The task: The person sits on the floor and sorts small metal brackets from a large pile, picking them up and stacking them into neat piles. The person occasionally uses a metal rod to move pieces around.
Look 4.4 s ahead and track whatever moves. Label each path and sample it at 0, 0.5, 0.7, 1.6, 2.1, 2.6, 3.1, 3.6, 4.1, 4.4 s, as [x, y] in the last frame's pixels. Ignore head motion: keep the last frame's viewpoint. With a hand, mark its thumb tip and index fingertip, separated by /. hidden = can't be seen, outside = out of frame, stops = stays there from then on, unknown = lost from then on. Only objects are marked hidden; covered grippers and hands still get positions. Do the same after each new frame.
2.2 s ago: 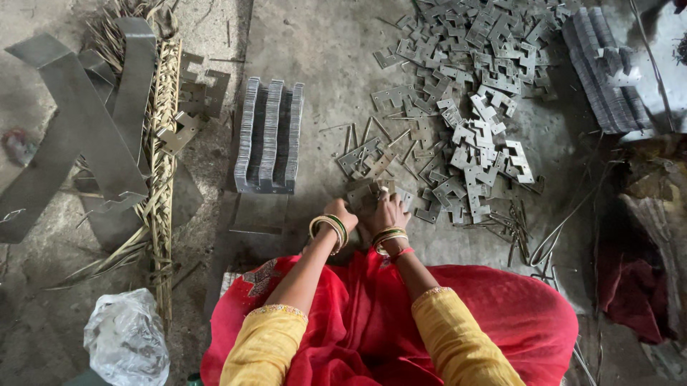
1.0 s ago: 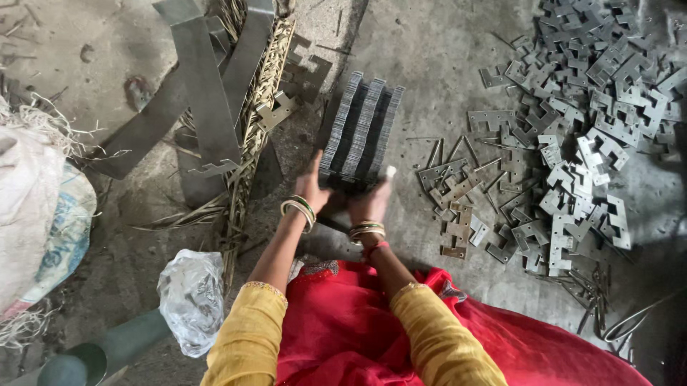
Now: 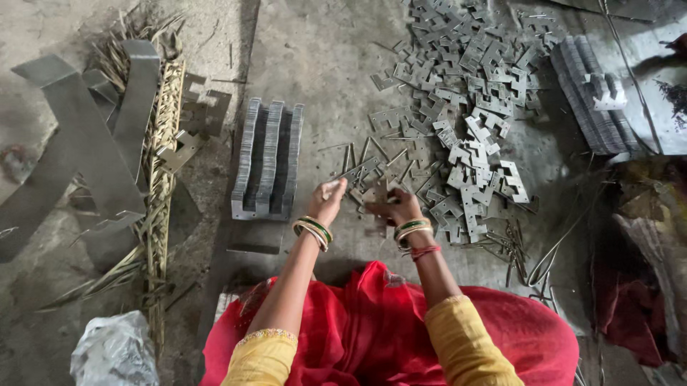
bunch of E-shaped metal plates: hidden [328, 189] [319, 188] [325, 177] [320, 181] [346, 185] [344, 183] [357, 184] [366, 191] [360, 190]
dark E-shaped metal plate: hidden hidden hidden hidden hidden hidden [434, 172] [544, 169] [464, 174] [442, 165]
left hand: [344, 178]/[342, 182] [323, 162]/[328, 170] [324, 156]/[321, 163] [327, 167]/[327, 163] [328, 157]/[324, 160] [332, 156]/[349, 167] [340, 158]/[345, 162] [356, 163]/[357, 166] [368, 169]/[369, 170] [368, 169]/[365, 167]
right hand: [372, 206]/[382, 196] [365, 181]/[393, 173] [365, 184]/[385, 168] [368, 175]/[351, 163] [380, 177]/[378, 164] [381, 223]/[394, 198] [435, 188]/[441, 177] [560, 171]/[559, 168] [475, 181]/[472, 173] [443, 178]/[446, 169]

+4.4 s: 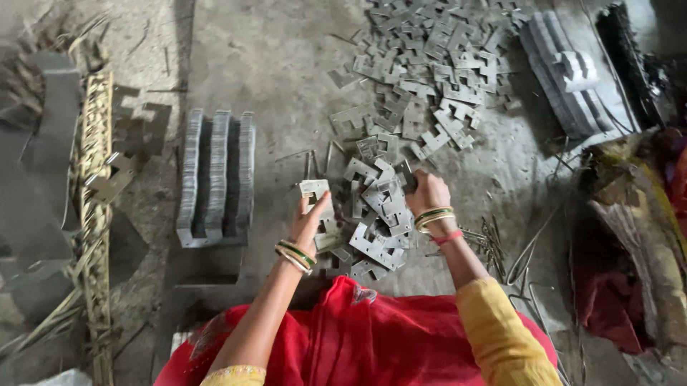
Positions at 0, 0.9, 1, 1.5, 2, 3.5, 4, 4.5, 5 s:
grey E-shaped metal plate: hidden [383, 199] [355, 196] hidden hidden hidden hidden hidden hidden
dark E-shaped metal plate: hidden hidden hidden hidden hidden hidden [342, 227] [327, 208] hidden
left hand: [326, 192]/[324, 188] [317, 189]/[319, 187] [310, 185]/[313, 182] [315, 186]/[324, 190] [298, 184]/[326, 197] [287, 179]/[327, 189] [298, 181]/[310, 185] [286, 178]/[321, 183] [327, 196]/[337, 198]
right hand: [408, 190]/[410, 180] [385, 202]/[398, 191] [376, 199]/[388, 191] [396, 203]/[391, 186] [387, 209]/[391, 193] [376, 216]/[364, 195] [343, 227]/[346, 223] [351, 228]/[350, 222] [360, 202]/[353, 198]

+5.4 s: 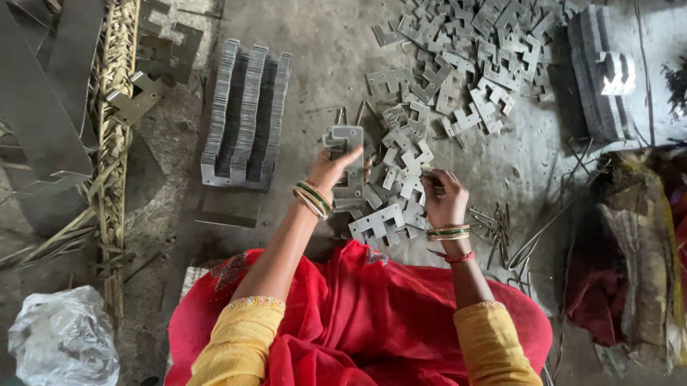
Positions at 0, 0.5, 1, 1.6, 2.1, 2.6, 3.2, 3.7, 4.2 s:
bunch of E-shaped metal plates: [347, 167] [344, 167] [350, 168] [349, 168] [349, 169] [351, 173] [345, 167] [344, 167] [334, 158]
grey E-shaped metal plate: [377, 224] [385, 234] [397, 168] [385, 164] hidden hidden hidden hidden hidden
left hand: [360, 152]/[358, 149] [353, 140]/[353, 142] [370, 164]/[366, 157] [371, 168]/[364, 156] [336, 128]/[361, 149] [333, 135]/[356, 139] [322, 127]/[339, 136] [332, 129]/[354, 146] [312, 123]/[342, 138]
right hand: [420, 181]/[420, 170] [396, 218]/[397, 213] [397, 184]/[405, 175] [407, 178]/[404, 166] [407, 195]/[414, 173] [396, 170]/[404, 162] [393, 161]/[399, 158] [380, 204]/[366, 186] [377, 204]/[360, 176]

